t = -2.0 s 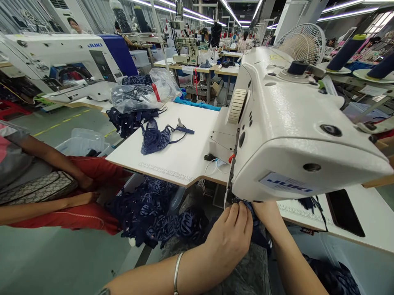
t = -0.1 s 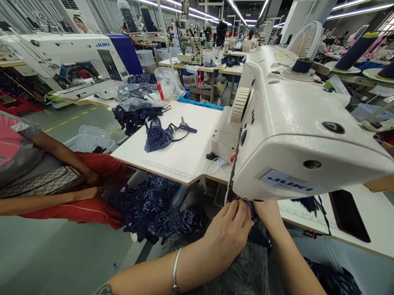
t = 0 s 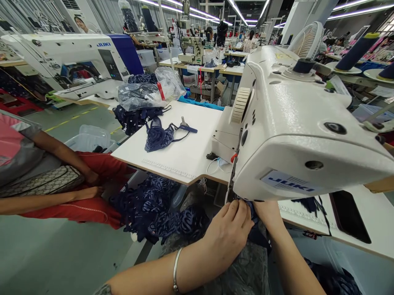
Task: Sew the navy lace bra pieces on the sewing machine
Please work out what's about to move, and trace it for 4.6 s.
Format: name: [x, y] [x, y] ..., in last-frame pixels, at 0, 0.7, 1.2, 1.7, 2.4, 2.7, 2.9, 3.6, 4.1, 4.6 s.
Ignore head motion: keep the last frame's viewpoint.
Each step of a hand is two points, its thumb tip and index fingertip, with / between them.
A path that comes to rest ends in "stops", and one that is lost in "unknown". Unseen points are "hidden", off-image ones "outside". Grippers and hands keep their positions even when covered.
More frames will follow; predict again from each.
navy lace bra: [255, 228] [238, 221] [215, 220] [204, 230] [228, 244] [234, 248] [237, 249] [231, 239] [241, 241] [243, 249]
left hand: [252, 221]/[251, 206] [225, 215]/[217, 214] [173, 196]/[171, 194] [173, 190]/[172, 193] [229, 226]/[232, 229] [232, 232]/[239, 234] [234, 234]/[240, 239] [238, 243]/[236, 238] [244, 235]/[240, 237] [243, 237]/[246, 240]
right hand: [247, 189]/[242, 188] [247, 186]/[240, 178] [273, 189]/[267, 189] outside/[375, 242] [240, 233]/[234, 230] [243, 230]/[235, 228] [242, 230]/[238, 235] [248, 234]/[244, 230] [253, 240]/[243, 226] [249, 238]/[251, 242]

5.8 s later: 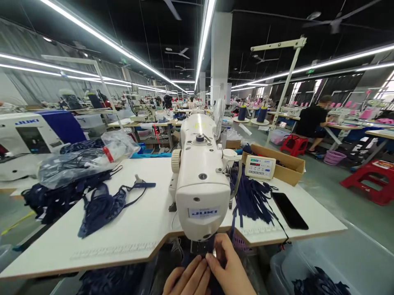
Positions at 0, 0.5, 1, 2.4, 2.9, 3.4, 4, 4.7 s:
navy lace bra: [212, 279] [214, 282] [216, 286] [211, 281] [249, 279] outside outside [217, 294]

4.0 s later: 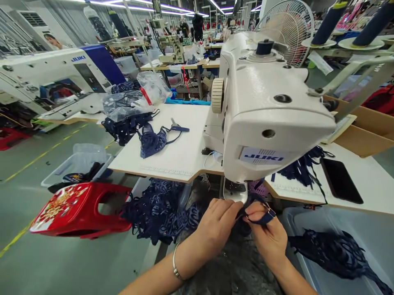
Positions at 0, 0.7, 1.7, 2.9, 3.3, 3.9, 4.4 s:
navy lace bra: [243, 225] [244, 220] [244, 204] [242, 220] [238, 231] [244, 223] [247, 229]
left hand: [238, 216]/[244, 206] [235, 212]/[240, 202] [237, 206]/[241, 194] [243, 219]/[244, 214] [243, 219]/[244, 210] [239, 211]/[246, 207] [246, 218]/[246, 220]
right hand: [247, 216]/[249, 221] [241, 194]/[240, 197] [244, 177]/[241, 180] unknown

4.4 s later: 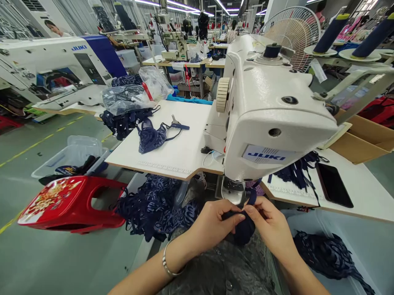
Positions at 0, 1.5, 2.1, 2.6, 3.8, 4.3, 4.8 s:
navy lace bra: [244, 227] [243, 207] [243, 202] [244, 196] [241, 192] [240, 194] [209, 220]
left hand: [243, 216]/[243, 218] [229, 210]/[242, 202] [235, 202]/[239, 191] [236, 201]/[239, 188] [234, 198]/[236, 186] [236, 199]/[240, 188] [172, 196]/[179, 196]
right hand: [247, 205]/[245, 208] [240, 186]/[242, 179] [242, 175]/[239, 171] [240, 172]/[235, 174] [245, 174]/[242, 171] unknown

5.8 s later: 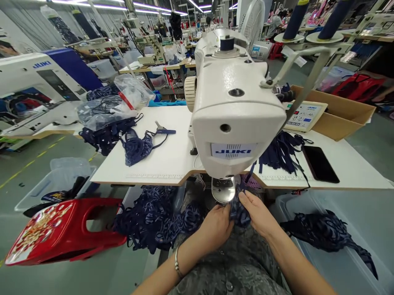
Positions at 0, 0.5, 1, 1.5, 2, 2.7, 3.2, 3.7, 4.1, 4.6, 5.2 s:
navy lace bra: [240, 211] [251, 251] [234, 211] [232, 205] [233, 205] [232, 204] [230, 205] [233, 202] [227, 198] [230, 203] [231, 202]
left hand: [232, 218]/[231, 216] [239, 231]/[238, 214] [222, 207]/[230, 196] [218, 196]/[225, 185] [217, 195]/[225, 183] [216, 196]/[225, 183] [215, 196]/[223, 182] [235, 209]/[228, 185] [223, 205]/[232, 190] [224, 202]/[227, 187] [223, 202]/[228, 186]
right hand: [239, 191]/[234, 199] [233, 224]/[227, 226] [232, 192]/[225, 185] [232, 177]/[237, 179] [233, 176]/[235, 177] [232, 177]/[235, 179] [230, 177]/[235, 184] [233, 176]/[237, 179] stops

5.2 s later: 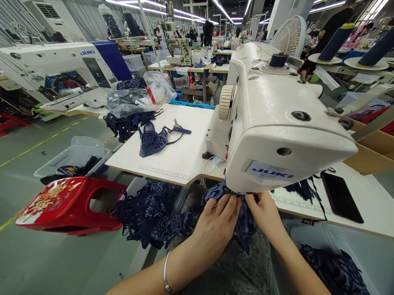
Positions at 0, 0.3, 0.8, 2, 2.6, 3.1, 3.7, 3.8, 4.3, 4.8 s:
navy lace bra: [241, 218] [239, 217] [239, 215] [253, 254] [242, 231] [242, 229] [230, 231] [230, 232] [233, 234] [230, 229]
navy bra strap: hidden hidden hidden hidden [309, 160] [310, 173] [265, 196] [262, 194] [251, 193] [257, 191]
left hand: [234, 216]/[240, 200] [232, 213]/[237, 200] [228, 211]/[237, 198] [255, 228]/[247, 231] [241, 205]/[242, 202] [244, 216]/[251, 212] [227, 212]/[237, 208] [228, 213]/[240, 209] [232, 214]/[244, 211] [229, 209]/[239, 208]
right hand: [246, 191]/[248, 192] [246, 190]/[247, 191] [252, 186]/[246, 192] [299, 155]/[296, 159] [307, 148]/[308, 150] [314, 159]/[308, 163] [273, 177]/[270, 183] [267, 175]/[268, 182] [259, 174]/[263, 181] [245, 195]/[244, 188]

